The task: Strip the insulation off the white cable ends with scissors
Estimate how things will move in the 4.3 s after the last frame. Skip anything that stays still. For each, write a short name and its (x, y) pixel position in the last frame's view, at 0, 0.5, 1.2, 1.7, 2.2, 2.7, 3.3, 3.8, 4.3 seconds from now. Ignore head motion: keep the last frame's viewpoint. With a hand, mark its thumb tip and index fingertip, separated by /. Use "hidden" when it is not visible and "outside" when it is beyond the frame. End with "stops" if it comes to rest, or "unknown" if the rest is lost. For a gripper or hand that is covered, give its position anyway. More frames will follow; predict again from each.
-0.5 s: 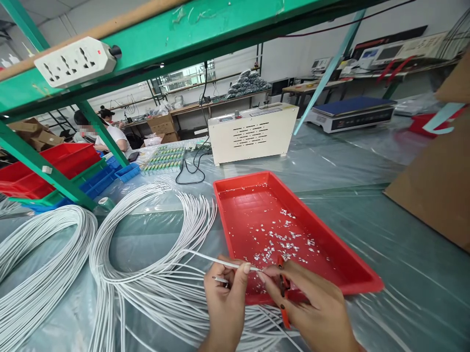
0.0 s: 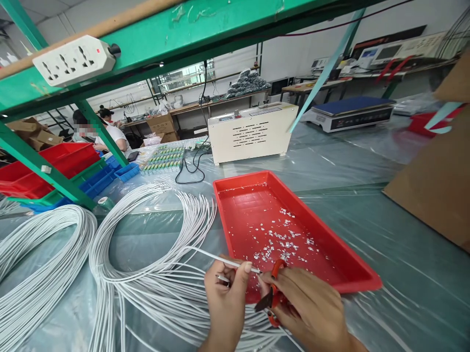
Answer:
orange-handled scissors: (274, 296) (282, 295) (275, 290) (282, 289) (293, 272) (289, 251) (279, 288) (275, 336) hidden
white cable: (226, 262) (224, 251) (231, 255) (233, 252) (225, 245) (228, 248) (235, 256) (205, 248) (249, 268)
left hand: (247, 261)/(246, 273) (236, 251)/(236, 269) (244, 257)/(248, 257) (252, 260)/(258, 255) (238, 250)/(243, 243) (238, 250)/(246, 257) (250, 257)/(252, 278) (207, 245)/(213, 243) (257, 261)/(259, 269)
right hand: (275, 284)/(260, 283) (285, 279)/(268, 277) (281, 282)/(265, 282) (276, 284)/(275, 296) (272, 272)/(276, 279) (291, 252)/(293, 257) (270, 279)/(256, 274) (292, 349)/outside unknown

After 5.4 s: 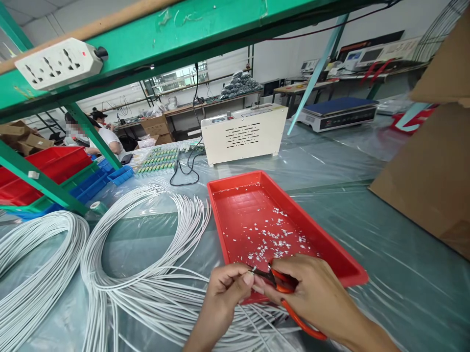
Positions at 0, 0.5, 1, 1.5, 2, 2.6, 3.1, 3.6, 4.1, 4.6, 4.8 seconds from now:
orange-handled scissors: (281, 286) (279, 283) (280, 285) (286, 285) (295, 274) (284, 278) (268, 304) (268, 304) (267, 302) (267, 298) (267, 297)
white cable: hidden hidden hidden hidden (238, 275) (226, 252) (215, 246) (214, 245) (215, 247) stops
left hand: (253, 271)/(267, 288) (253, 272)/(272, 286) (249, 277)/(259, 271) (250, 269)/(256, 270) (265, 285)/(278, 288) (244, 260)/(252, 270) (226, 253)/(229, 269) (226, 252)/(229, 270) (229, 254)/(233, 271) stops
right hand: (260, 281)/(295, 291) (262, 274)/(290, 289) (259, 279)/(292, 296) (258, 279)/(279, 287) (264, 261)/(275, 271) (254, 279)/(266, 285) (263, 312)/(283, 347) (260, 309)/(279, 342) (262, 300)/(275, 336) (263, 293)/(275, 333) (261, 291)/(276, 334)

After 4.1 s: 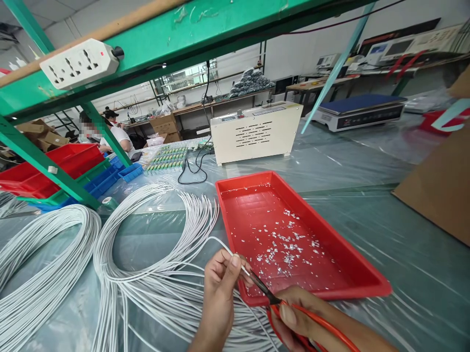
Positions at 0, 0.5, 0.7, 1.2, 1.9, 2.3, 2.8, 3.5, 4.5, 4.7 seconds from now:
orange-handled scissors: (279, 305) (279, 301) (279, 300) (274, 296) (279, 293) (280, 267) (283, 290) (290, 288) (299, 275) (300, 276)
white cable: (225, 246) (224, 247) (224, 248) (222, 247) (233, 252) (233, 251) (234, 253) (236, 257) (247, 266) (250, 270)
left hand: (240, 254)/(243, 271) (239, 254)/(244, 269) (240, 255)/(243, 269) (238, 252)/(247, 264) (259, 263)/(262, 281) (255, 262)/(257, 279) (254, 262)/(257, 281) (260, 269)/(264, 287) (264, 279)/(270, 272) (265, 281)/(277, 277)
right hand: (274, 302)/(286, 340) (275, 296)/(286, 338) (273, 294)/(288, 339) (259, 308)/(283, 319) (280, 288)/(266, 289) (286, 269)/(273, 259) (270, 287)/(264, 289) (280, 285)/(276, 292) (276, 278)/(287, 287) (276, 277)/(285, 285)

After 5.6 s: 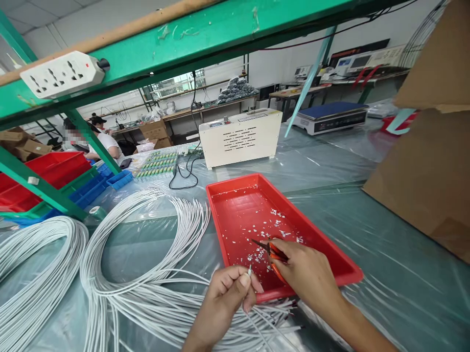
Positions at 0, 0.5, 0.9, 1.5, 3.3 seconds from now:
orange-handled scissors: (275, 253) (286, 275) (288, 291) (303, 275) (287, 268)
white cable: (240, 283) (241, 278) (244, 280) (270, 333) hidden
left hand: (254, 274)/(269, 294) (252, 277)/(257, 277) (250, 281)/(260, 282) outside/(284, 326) outside
right hand: (276, 256)/(273, 260) (261, 265)/(257, 267) (260, 283)/(258, 280) (273, 264)/(275, 269) (275, 271)/(294, 277)

